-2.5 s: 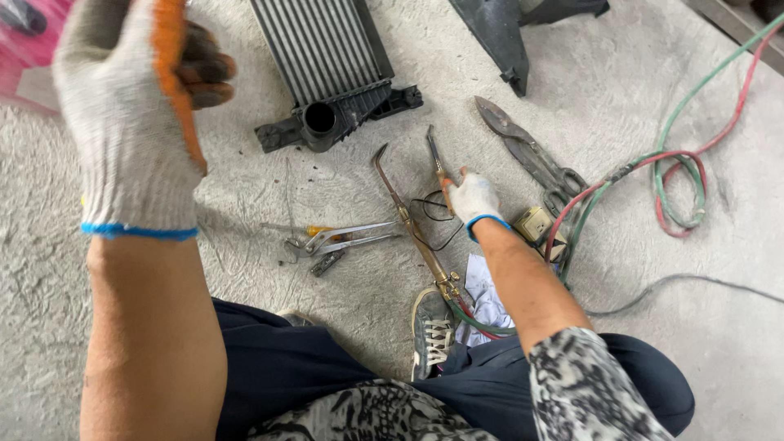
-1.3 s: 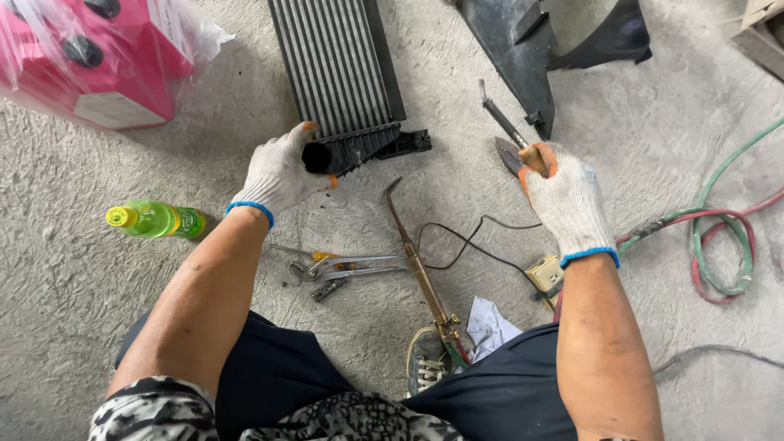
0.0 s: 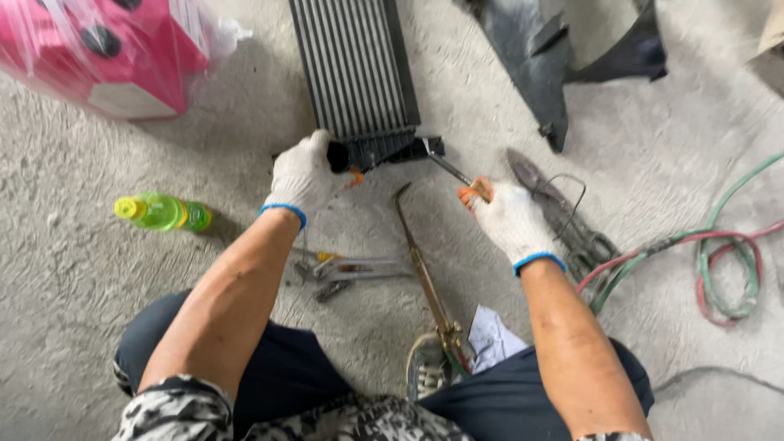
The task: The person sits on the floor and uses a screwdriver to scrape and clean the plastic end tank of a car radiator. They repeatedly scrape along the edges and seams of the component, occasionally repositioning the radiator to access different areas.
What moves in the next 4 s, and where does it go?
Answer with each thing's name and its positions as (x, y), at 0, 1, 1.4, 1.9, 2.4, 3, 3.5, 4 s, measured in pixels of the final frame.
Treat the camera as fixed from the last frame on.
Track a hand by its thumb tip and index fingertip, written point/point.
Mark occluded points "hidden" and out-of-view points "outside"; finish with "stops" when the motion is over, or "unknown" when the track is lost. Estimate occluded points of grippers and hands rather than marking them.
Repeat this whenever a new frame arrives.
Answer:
car radiator with black plastic end tanks: (355, 71) (351, 84) (351, 88) (354, 89) (354, 89) (353, 86) (354, 53) outside
screwdriver-like soldering iron with wooden handle: (466, 180) (404, 183) (403, 184) (404, 181) (405, 181) (405, 183) (450, 132) (487, 111)
left hand: (353, 172)/(329, 149) (352, 186)/(324, 154) (352, 189)/(324, 152) (353, 192)/(325, 155) (353, 191)/(326, 151) (353, 189)/(326, 150) (359, 164)/(324, 133) outside
right hand: (461, 194)/(476, 187) (413, 200)/(417, 192) (410, 197)/(414, 193) (410, 191)/(414, 190) (409, 191)/(415, 185) (410, 192)/(415, 187) (444, 147)/(442, 153) (491, 127)/(491, 114)

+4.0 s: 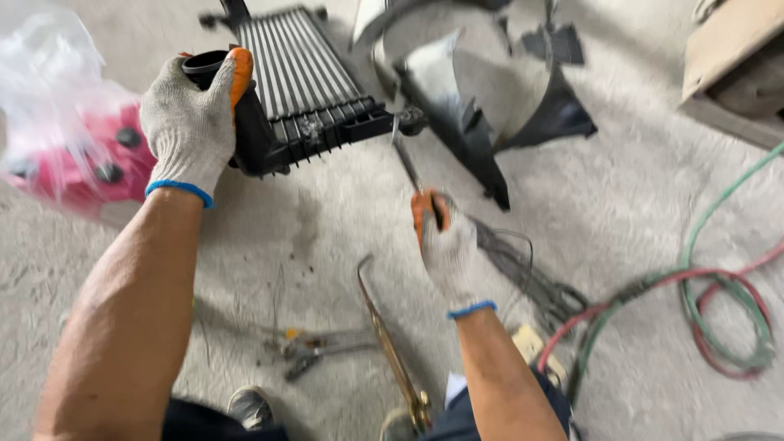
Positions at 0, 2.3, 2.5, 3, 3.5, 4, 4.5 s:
screwdriver-like soldering iron with wooden handle: (415, 184) (346, 185) stops
left hand: (235, 51)/(204, 57) (246, 20)/(213, 16) (249, 14)/(209, 20) (243, 17)/(205, 19) (232, 9)/(196, 15) stops
right hand: (418, 195)/(421, 187) (348, 201)/(351, 201) (351, 197)/(357, 194) (352, 196)/(351, 207) (349, 192)/(351, 207) (345, 196)/(349, 184) (351, 196)/(353, 178)

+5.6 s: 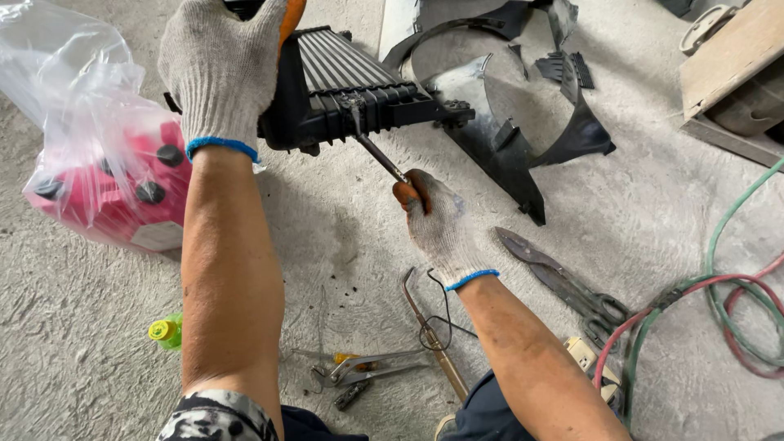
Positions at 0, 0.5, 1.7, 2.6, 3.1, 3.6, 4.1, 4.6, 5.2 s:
car radiator with black plastic end tanks: (336, 83) (336, 86) (335, 83) (340, 84) (335, 81) (310, 104) (304, 99) (312, 88) (319, 87)
screwdriver-like soldering iron with wooden handle: (397, 175) (394, 177) (390, 180) (390, 182) (389, 178) (381, 185) (376, 180) (375, 185) (386, 183)
left hand: outside/(248, 17) outside/(248, 13) outside/(248, 15) outside/(250, 4) outside/(244, 7) (292, 0)/(234, 30) outside/(241, 31) (289, 2)/(235, 36) (286, 2)/(240, 33)
right hand: (406, 188)/(405, 180) (401, 189)/(399, 180) (397, 196)/(394, 183) (397, 198)/(395, 183) (397, 193)/(393, 175) (385, 196)/(387, 184) (374, 194)/(379, 194) (374, 194)/(376, 194) (394, 198)/(389, 186)

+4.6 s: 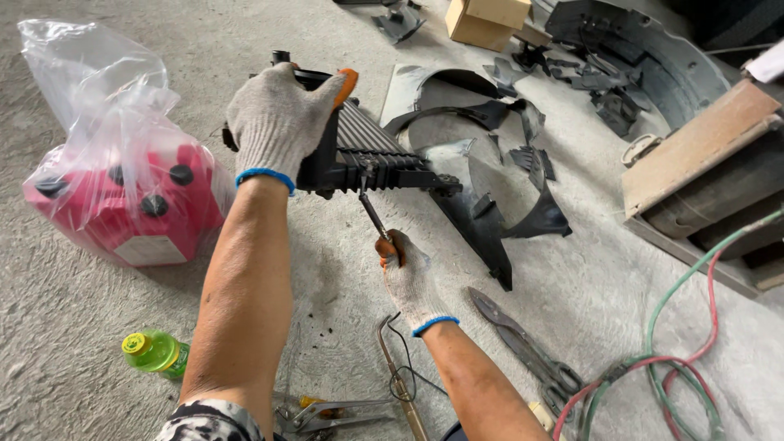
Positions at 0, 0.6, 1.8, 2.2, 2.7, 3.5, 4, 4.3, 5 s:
left hand: (350, 77)/(293, 92) (347, 76)/(299, 90) (347, 76)/(303, 93) stops
right hand: (381, 239)/(381, 240) (396, 246)/(391, 235) (379, 246)/(378, 247) (388, 247)/(384, 242) (389, 241)/(383, 245) stops

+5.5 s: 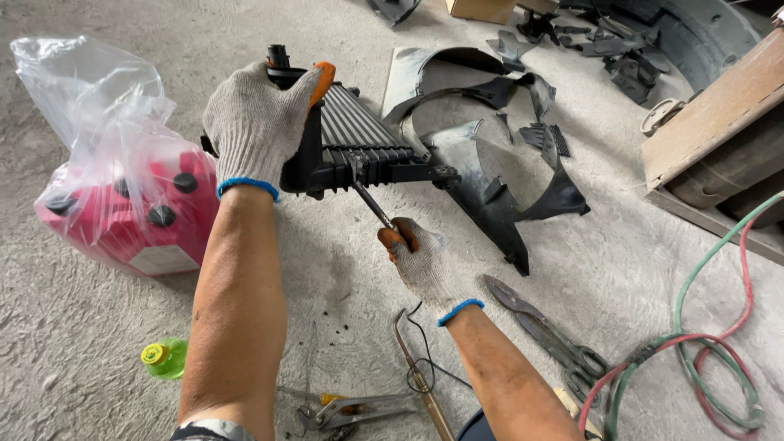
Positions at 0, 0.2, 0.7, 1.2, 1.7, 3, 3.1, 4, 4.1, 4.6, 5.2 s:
car radiator with black plastic end tanks: (339, 134) (339, 133) (340, 132) (340, 132) (340, 133) (346, 134) (345, 135) (345, 134) (345, 134) (342, 134) (319, 162)
left hand: (320, 67)/(289, 92) (322, 67)/(290, 94) (324, 67)/(289, 91) (324, 66)/(287, 91) (322, 69)/(287, 91) (328, 69)/(291, 94) (328, 71)/(290, 90) (329, 72)/(293, 97) (328, 70)/(294, 91) (325, 67)/(291, 91) (319, 87)/(267, 106)

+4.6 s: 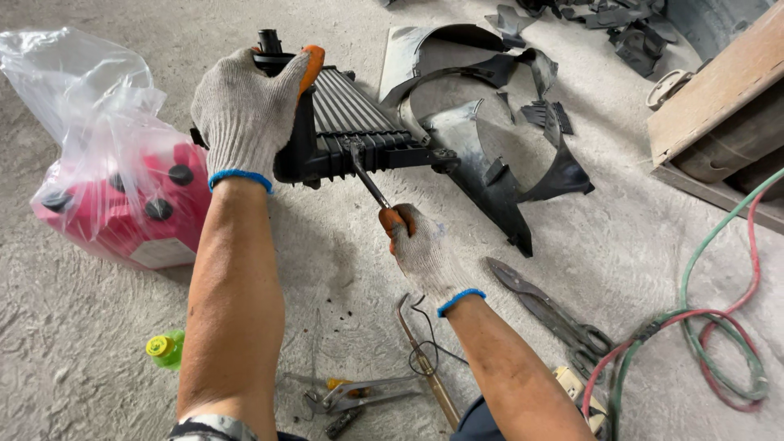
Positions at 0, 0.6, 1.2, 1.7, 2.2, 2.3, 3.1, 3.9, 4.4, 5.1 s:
car radiator with black plastic end tanks: (333, 119) (310, 148) (306, 147) (308, 145) (309, 146) (311, 146) (313, 140) (311, 137) stops
left hand: (313, 48)/(279, 74) (307, 69)/(255, 90) (304, 68)/(253, 88) (304, 68)/(253, 91) (305, 71)/(255, 90) (307, 72)/(253, 90) (311, 69)/(254, 83) (310, 67)/(248, 82) (306, 63)/(252, 86) (305, 63)/(254, 90)
right hand: (388, 213)/(382, 218) (385, 226)/(392, 225) (382, 222)/(379, 222) (384, 224)/(382, 228) (379, 222)/(376, 226) (381, 224)/(378, 229) (373, 226)/(379, 231) (379, 228)/(378, 239) (379, 226)/(376, 234) (383, 227)/(379, 229)

